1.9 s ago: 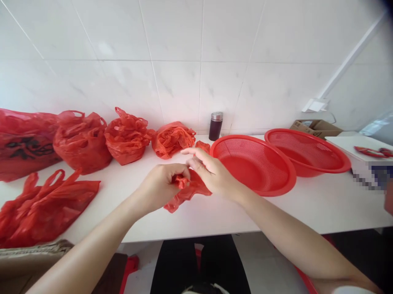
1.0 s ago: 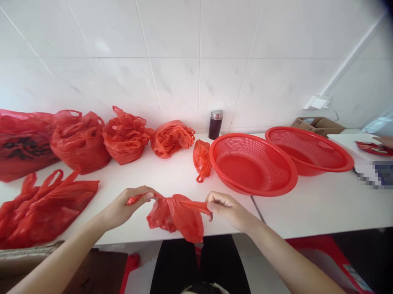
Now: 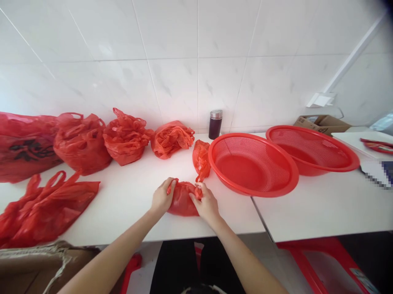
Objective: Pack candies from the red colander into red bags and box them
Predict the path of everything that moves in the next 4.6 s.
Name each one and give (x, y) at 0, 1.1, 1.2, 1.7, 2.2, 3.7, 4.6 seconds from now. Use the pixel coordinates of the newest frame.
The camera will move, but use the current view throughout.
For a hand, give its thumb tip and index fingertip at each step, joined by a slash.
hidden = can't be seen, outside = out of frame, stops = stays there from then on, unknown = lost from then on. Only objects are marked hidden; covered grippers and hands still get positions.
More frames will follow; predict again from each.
small red plastic bag: (184, 200) (182, 202) (181, 202) (181, 201) (175, 202) (88, 198) (67, 200)
left hand: (174, 181)/(177, 185) (174, 184)/(176, 191) (173, 184)/(175, 191) (169, 190)/(172, 190) (151, 202)/(150, 213) (90, 176)/(90, 176) (111, 205)/(107, 204)
right hand: (192, 196)/(195, 187) (189, 190)/(190, 189) (191, 189)/(192, 190) (193, 188)/(193, 190) (200, 182)/(196, 185) (195, 185)/(196, 187) (198, 184)/(198, 179)

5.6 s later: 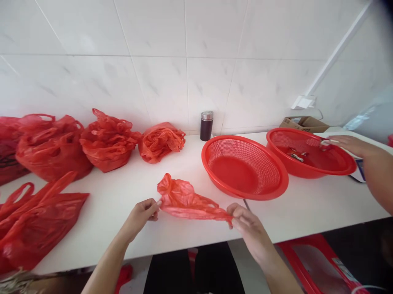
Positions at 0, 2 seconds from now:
small red plastic bag: (187, 202) (189, 236)
left hand: (162, 202)/(156, 213) (171, 242)/(170, 254)
right hand: (232, 219)/(238, 229) (198, 226)/(197, 223)

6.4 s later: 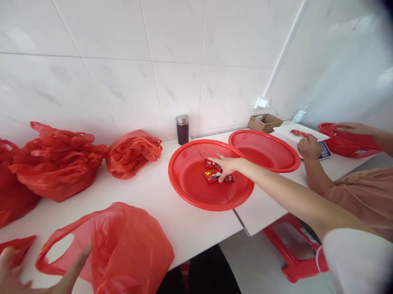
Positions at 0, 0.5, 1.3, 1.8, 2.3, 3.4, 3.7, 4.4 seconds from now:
small red plastic bag: hidden hidden (155, 274) (138, 279) (136, 254) (127, 254) (119, 255) outside
handful of red wrapped candies: (212, 171) (208, 170) (152, 229) (142, 262) (136, 235) (145, 233) (147, 233) hidden
dark red wrapped candy: (229, 178) (229, 178) (229, 178) (229, 178) (229, 178) (127, 244) (124, 244) hidden
right hand: (222, 185)/(209, 158) (209, 179)/(203, 167) (141, 260)/(145, 230) (146, 271)/(151, 254) (142, 232)/(133, 229) (144, 233)/(134, 241) (188, 234)/(190, 227) (174, 166)/(160, 172)

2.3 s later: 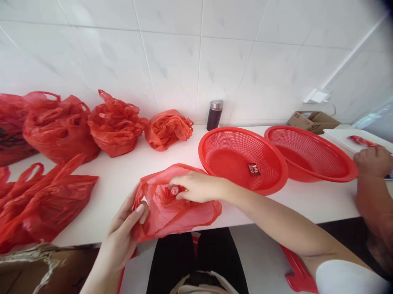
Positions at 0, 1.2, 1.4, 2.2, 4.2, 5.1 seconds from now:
small red plastic bag: (175, 206) (168, 203) (162, 202) (149, 220) (163, 211) (172, 196)
handful of red wrapped candies: (175, 192) (182, 193) (183, 193) hidden hidden hidden
dark red wrapped candy: (254, 169) (161, 199) (161, 197) hidden hidden hidden
left hand: (145, 203)/(145, 185) (132, 205)/(125, 208) (105, 199)/(95, 208) unknown
right hand: (180, 191)/(173, 187) (180, 193)/(171, 197) (216, 205)/(218, 200) (231, 136)/(219, 138) (202, 168)/(203, 171) (188, 169)/(187, 170)

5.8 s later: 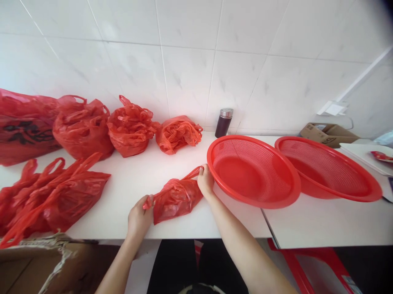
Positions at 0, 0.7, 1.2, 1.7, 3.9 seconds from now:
small red plastic bag: (177, 199) (186, 195) (170, 179) (112, 192) outside
left hand: (151, 198)/(151, 209) (177, 189)/(177, 180) (170, 168)/(173, 173) (119, 176)/(120, 178) outside
right hand: (202, 168)/(199, 169) (202, 166)/(199, 169) (185, 176)/(184, 173) (181, 185)/(179, 188) (135, 218)/(140, 218)

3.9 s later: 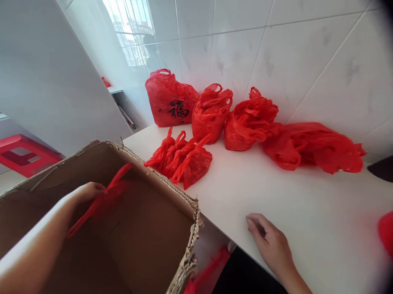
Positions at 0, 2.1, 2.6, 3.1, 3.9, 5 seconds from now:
small red plastic bag: (195, 164) hidden (132, 187) (127, 185) (138, 185) hidden
small red plastic bag: (182, 158) (182, 158) (182, 158) (182, 158) (181, 141) (134, 189)

